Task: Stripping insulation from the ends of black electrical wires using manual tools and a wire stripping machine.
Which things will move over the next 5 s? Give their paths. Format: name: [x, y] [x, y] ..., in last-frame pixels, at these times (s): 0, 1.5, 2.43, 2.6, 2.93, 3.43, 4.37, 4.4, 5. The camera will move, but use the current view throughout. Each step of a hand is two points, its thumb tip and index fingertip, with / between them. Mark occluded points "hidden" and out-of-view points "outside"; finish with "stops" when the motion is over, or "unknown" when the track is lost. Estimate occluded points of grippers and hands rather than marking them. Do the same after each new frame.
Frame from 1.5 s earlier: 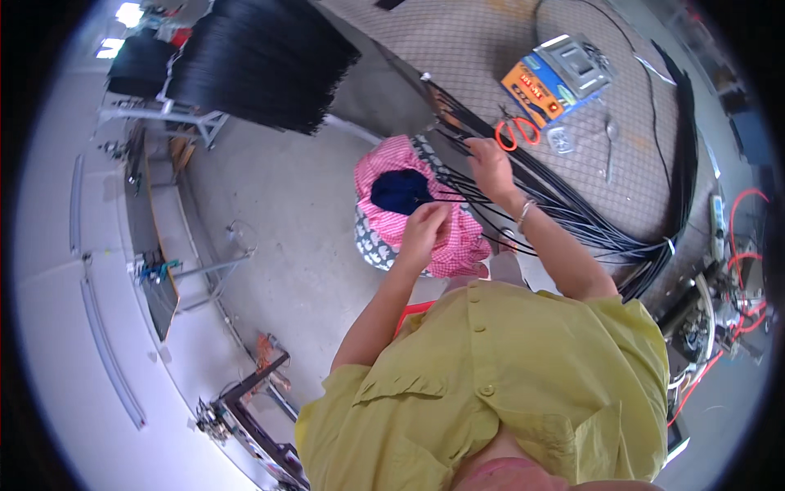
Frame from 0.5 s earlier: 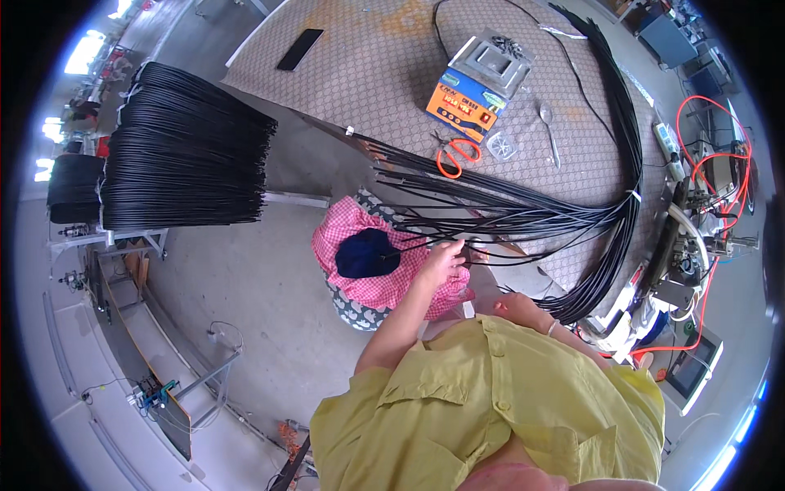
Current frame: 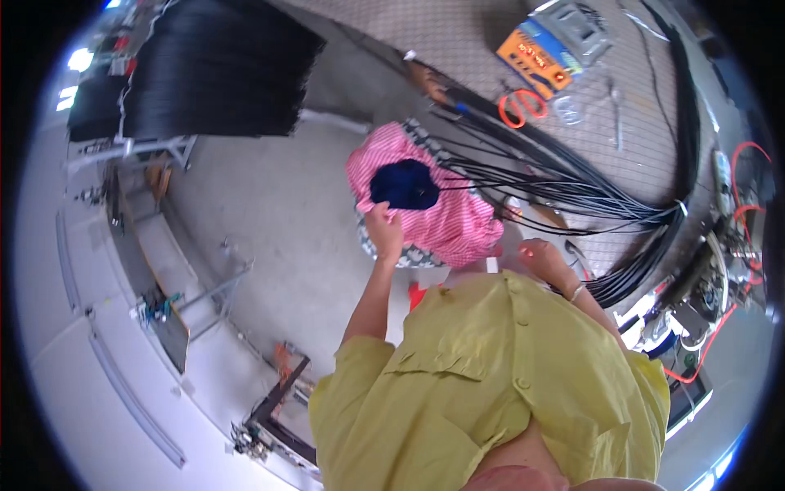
dark blue arm sleeve: [404, 185] [410, 219] [545, 208] [558, 204] [585, 221] [595, 243] [583, 180] [589, 177] [682, 90]
left hand: [400, 215]/[388, 204] [367, 213]/[377, 205] [536, 218]/[552, 191] [572, 211]/[569, 199] [615, 248]/[609, 212] [604, 275]/[626, 245] [629, 264]/[632, 252] [631, 266]/[632, 255] [729, 245]/[726, 233]
right hand: [522, 256]/[522, 253] [441, 229]/[426, 197] [590, 182]/[580, 180] [625, 201]/[607, 184] [624, 238]/[615, 223] [627, 249]/[631, 237] [583, 237]/[580, 206] [597, 234]/[596, 197] [672, 129]/[683, 92]

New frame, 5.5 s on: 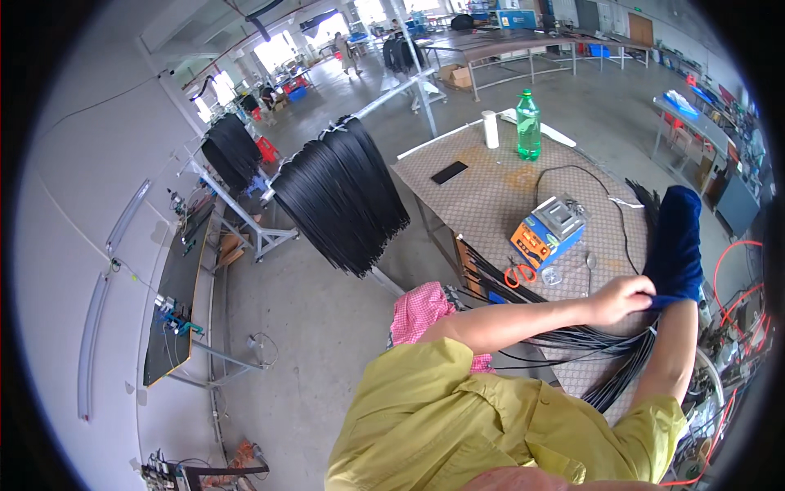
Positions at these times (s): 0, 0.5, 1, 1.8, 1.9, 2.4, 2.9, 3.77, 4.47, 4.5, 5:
dark blue arm sleeve: [676, 248] [655, 281] [682, 335] [673, 340] [663, 339] [656, 331] [656, 356] hidden hidden hidden hidden
red plastic stool: hidden hidden hidden hidden hidden hidden hidden outside outside outside [471, 423]
left hand: [652, 307]/[655, 304] [686, 365]/[683, 359] [617, 379]/[631, 375] [585, 400]/[591, 399] [613, 396]/[617, 391] [664, 396]/[666, 383] [621, 403]/[635, 389] [467, 377]/[463, 376] [471, 366]/[468, 363] [467, 371]/[464, 368] [449, 385]/[447, 384]
right hand: [630, 238]/[645, 210] [625, 253]/[639, 219] [715, 206]/[714, 210] [676, 179]/[676, 170] [673, 194]/[672, 187] [653, 228]/[650, 227] [647, 204]/[644, 207] [506, 441]/[505, 442] [485, 458]/[483, 459] [484, 462]/[482, 463] [610, 428]/[610, 426]

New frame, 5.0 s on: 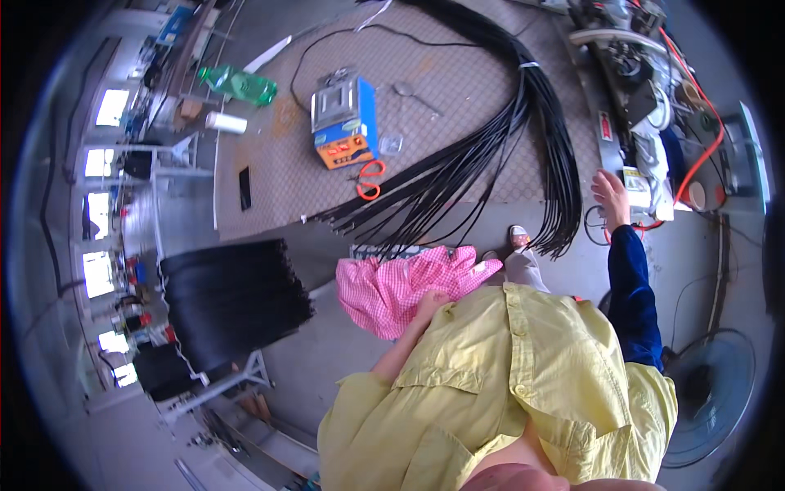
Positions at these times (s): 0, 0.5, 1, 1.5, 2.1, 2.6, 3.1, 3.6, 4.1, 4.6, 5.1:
pink checkered cloth: [405, 288] [405, 288] [405, 291] [401, 287] [433, 287] [521, 270] [512, 264] [521, 260] [521, 234] [513, 224] [483, 227]
stool with elephant-patterned cover: [380, 252] [380, 252] [380, 252] [380, 252] [380, 252] [380, 252] [380, 252] [380, 252] [401, 285] [386, 280] [364, 263]
left hand: [449, 298]/[446, 298] [463, 302]/[463, 299] [452, 307]/[437, 298] [403, 306]/[372, 315] [472, 309]/[479, 296] [480, 340]/[481, 338] [472, 323]/[474, 327] [497, 334]/[493, 340] [429, 267]/[413, 265] [418, 259]/[406, 256] [394, 262]/[396, 259]
right hand: [599, 177]/[595, 173] [541, 282]/[545, 269] [461, 214]/[462, 212] [439, 215]/[438, 219] [467, 266]/[457, 259] [545, 293]/[540, 268] [540, 295]/[541, 292] [544, 288]/[553, 284] [546, 264]/[541, 244] [528, 244]/[532, 224] [504, 224]/[507, 213]

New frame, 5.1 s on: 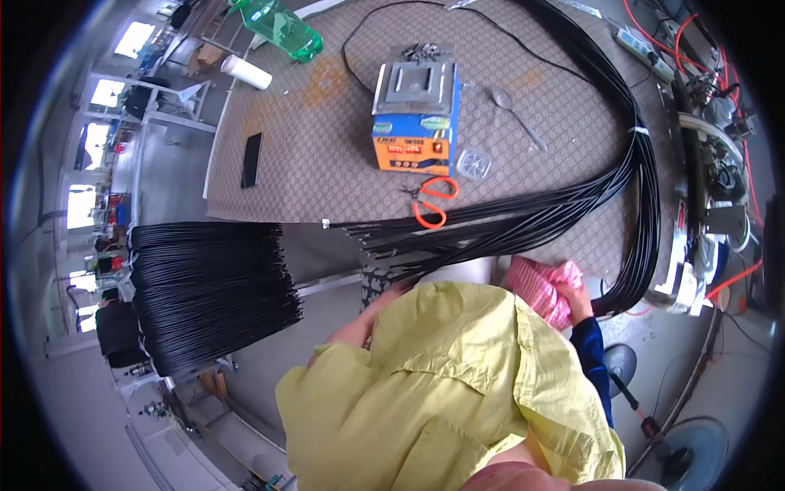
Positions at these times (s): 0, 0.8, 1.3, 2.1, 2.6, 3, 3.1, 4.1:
pink checkered cloth: [542, 288] [556, 297] [539, 288] [530, 268] [530, 287] [523, 302] [524, 304] [563, 346]
stool with elephant-patterned cover: [380, 282] [403, 282] hidden hidden hidden hidden hidden hidden
left hand: [416, 289]/[417, 285] [410, 299]/[405, 293] [370, 325]/[367, 322] [357, 283]/[356, 284] [388, 271]/[387, 269] [504, 314]/[514, 271] [503, 310]/[516, 273] [511, 298]/[520, 268]
right hand: [559, 286]/[561, 273] [586, 288]/[579, 280] [562, 281]/[551, 275] [559, 268]/[561, 261] [564, 293]/[561, 282] [532, 318]/[533, 311] [529, 325]/[531, 319] [614, 348]/[609, 348]

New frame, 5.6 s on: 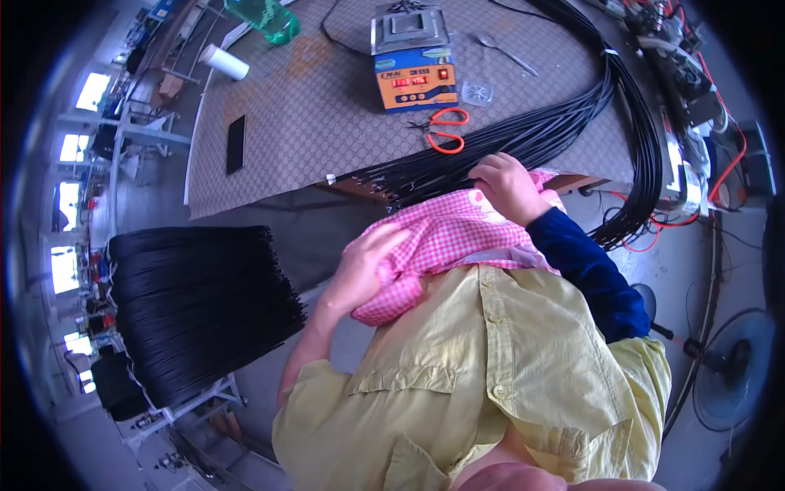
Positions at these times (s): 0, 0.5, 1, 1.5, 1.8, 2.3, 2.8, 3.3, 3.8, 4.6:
pink checkered cloth: [448, 239] [447, 240] [446, 246] [436, 237] [417, 233] [434, 236] [438, 225] [441, 220] [434, 215] [433, 216]
left hand: [389, 266]/[409, 238] [443, 269]/[451, 230] [427, 245]/[424, 216] [368, 221]/[383, 219] [347, 210]/[361, 213] [358, 218]/[366, 216] [307, 223]/[308, 219] [355, 232]/[357, 225] [358, 231]/[363, 230] [357, 239]/[362, 238]
right hand: [477, 190]/[474, 184] [461, 214]/[460, 209] [444, 188]/[435, 194] [487, 230]/[483, 219] [447, 228]/[446, 220] [499, 226]/[497, 214] [564, 209]/[574, 182] [675, 235]/[685, 212] [675, 218]/[675, 201] [687, 214]/[677, 209]

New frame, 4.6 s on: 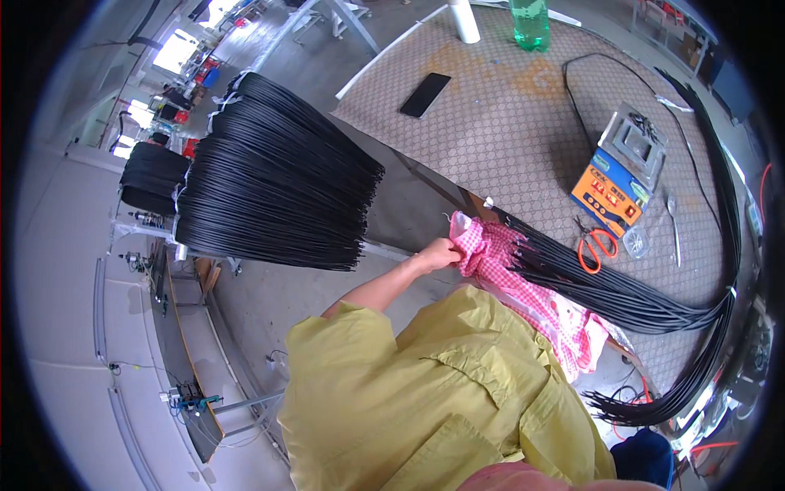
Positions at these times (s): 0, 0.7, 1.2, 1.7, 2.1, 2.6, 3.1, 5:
metal spoon: [675, 222] [675, 222] [675, 222] [671, 225] [694, 174] [654, 149] stops
left hand: [462, 256]/[464, 258] [446, 210]/[445, 198] [536, 316]/[547, 303] [511, 298]/[515, 294] stops
right hand: [668, 465]/[667, 459] outside [682, 253]/[685, 249] [672, 251]/[675, 253] [696, 216]/[690, 211] [673, 181]/[667, 173] [661, 174]/[655, 168] [670, 167]/[662, 162]

